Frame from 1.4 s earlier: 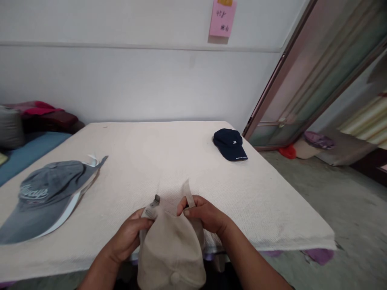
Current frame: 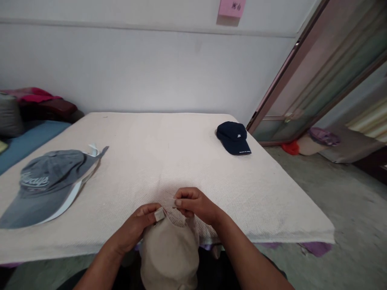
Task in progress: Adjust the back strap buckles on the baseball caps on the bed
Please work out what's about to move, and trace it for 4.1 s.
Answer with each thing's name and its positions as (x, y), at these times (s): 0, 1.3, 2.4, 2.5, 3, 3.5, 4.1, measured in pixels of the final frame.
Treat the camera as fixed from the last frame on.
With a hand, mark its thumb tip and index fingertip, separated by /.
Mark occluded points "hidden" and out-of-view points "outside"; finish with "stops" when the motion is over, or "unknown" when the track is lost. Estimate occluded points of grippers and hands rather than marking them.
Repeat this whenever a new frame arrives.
left hand: (160, 214)/(163, 209) (164, 214)/(167, 214) (169, 217)/(175, 219) (169, 216)/(174, 217) (165, 215)/(163, 211) (165, 212)/(162, 218) (161, 219)/(156, 222)
right hand: (176, 204)/(178, 207) (172, 214)/(175, 219) (172, 219)/(169, 212) (172, 218)/(170, 211) (170, 220)/(168, 210) (169, 221)/(168, 214) (172, 222)/(171, 214)

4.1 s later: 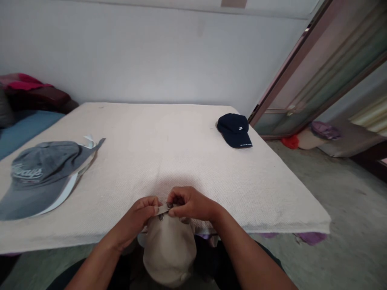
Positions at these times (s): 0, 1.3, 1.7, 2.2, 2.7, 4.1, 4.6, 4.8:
beige baseball cap: (169, 246) (173, 248) (173, 252) stops
left hand: (160, 211)/(155, 214) (163, 203)/(157, 210) (166, 207)/(162, 215) (164, 206)/(158, 214) (167, 209)/(155, 215) (167, 212)/(158, 216) (160, 201)/(164, 206) (166, 207)/(165, 209)

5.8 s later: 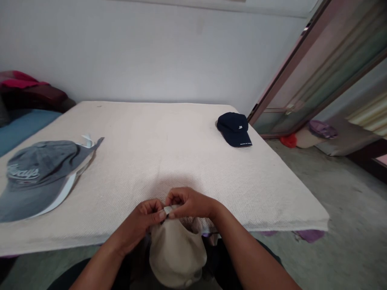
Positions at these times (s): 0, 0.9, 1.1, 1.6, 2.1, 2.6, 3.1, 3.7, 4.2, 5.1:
beige baseball cap: (177, 252) (176, 252) (175, 251) (173, 249) (176, 252) (177, 252) (168, 239) (181, 221) (171, 196) (174, 143)
left hand: (166, 212)/(159, 217) (164, 205)/(158, 211) (167, 207)/(157, 212) (164, 205)/(157, 209) (167, 208)/(170, 213) (166, 203)/(172, 210) (158, 189)/(163, 196) (157, 190)/(165, 184) (134, 170)/(140, 163) (143, 165)/(148, 162)
right hand: (170, 218)/(168, 207) (168, 218)/(166, 207) (168, 220)/(164, 209) (170, 215)/(167, 208) (173, 206)/(171, 204) (173, 197)/(172, 196) (177, 195)/(179, 200) (200, 164)/(199, 169) (206, 162)/(198, 167) (205, 161)/(204, 160)

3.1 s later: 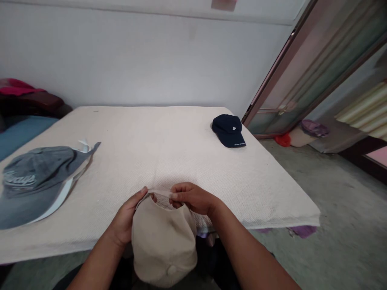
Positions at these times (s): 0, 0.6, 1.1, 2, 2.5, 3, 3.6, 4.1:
beige baseball cap: (164, 239) (177, 222) (167, 198) (170, 145) (201, 121) (200, 130) stops
left hand: (153, 191)/(158, 197) (153, 192)/(161, 186) (130, 173)/(136, 166) (139, 168)/(145, 165) (155, 172)/(158, 168) (154, 171)/(155, 169) (93, 190)/(87, 189) outside
right hand: (172, 196)/(174, 201) (194, 165)/(194, 170) (200, 163)/(192, 169) (200, 163)/(199, 161) (211, 134)/(208, 135) (212, 142)/(211, 142) (184, 174)/(186, 170) (150, 187)/(150, 183)

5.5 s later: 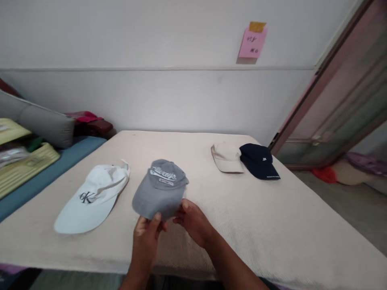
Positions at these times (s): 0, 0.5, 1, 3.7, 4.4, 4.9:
gray "Always" baseball cap: (161, 188) (214, 218) (216, 248) (247, 257) stops
left hand: (161, 214)/(158, 215) (168, 218)/(185, 219) (175, 237)/(180, 228) (216, 241)/(221, 237) (215, 241)/(219, 236) (213, 243)/(217, 234)
right hand: (185, 201)/(175, 202) (221, 198)/(213, 190) (235, 226)/(217, 220) unknown

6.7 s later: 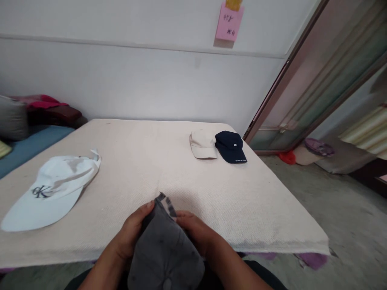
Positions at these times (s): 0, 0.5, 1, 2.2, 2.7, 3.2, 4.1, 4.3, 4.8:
gray "Always" baseball cap: (164, 253) (171, 258) (170, 261) (172, 261) (172, 263) (171, 260) (173, 263) stops
left hand: (155, 203)/(164, 211) (160, 218)/(165, 213) (165, 210)/(168, 221) (165, 205)/(171, 212) (166, 208)/(171, 219) (167, 204)/(168, 218) (170, 211)/(171, 220) stops
right hand: (172, 221)/(167, 224) (186, 198)/(183, 196) (172, 200)/(175, 204) (188, 187)/(178, 198) (176, 205)/(171, 208) (175, 212)/(175, 216) (177, 208)/(180, 210) (176, 210)/(179, 213) (176, 213)/(180, 214)

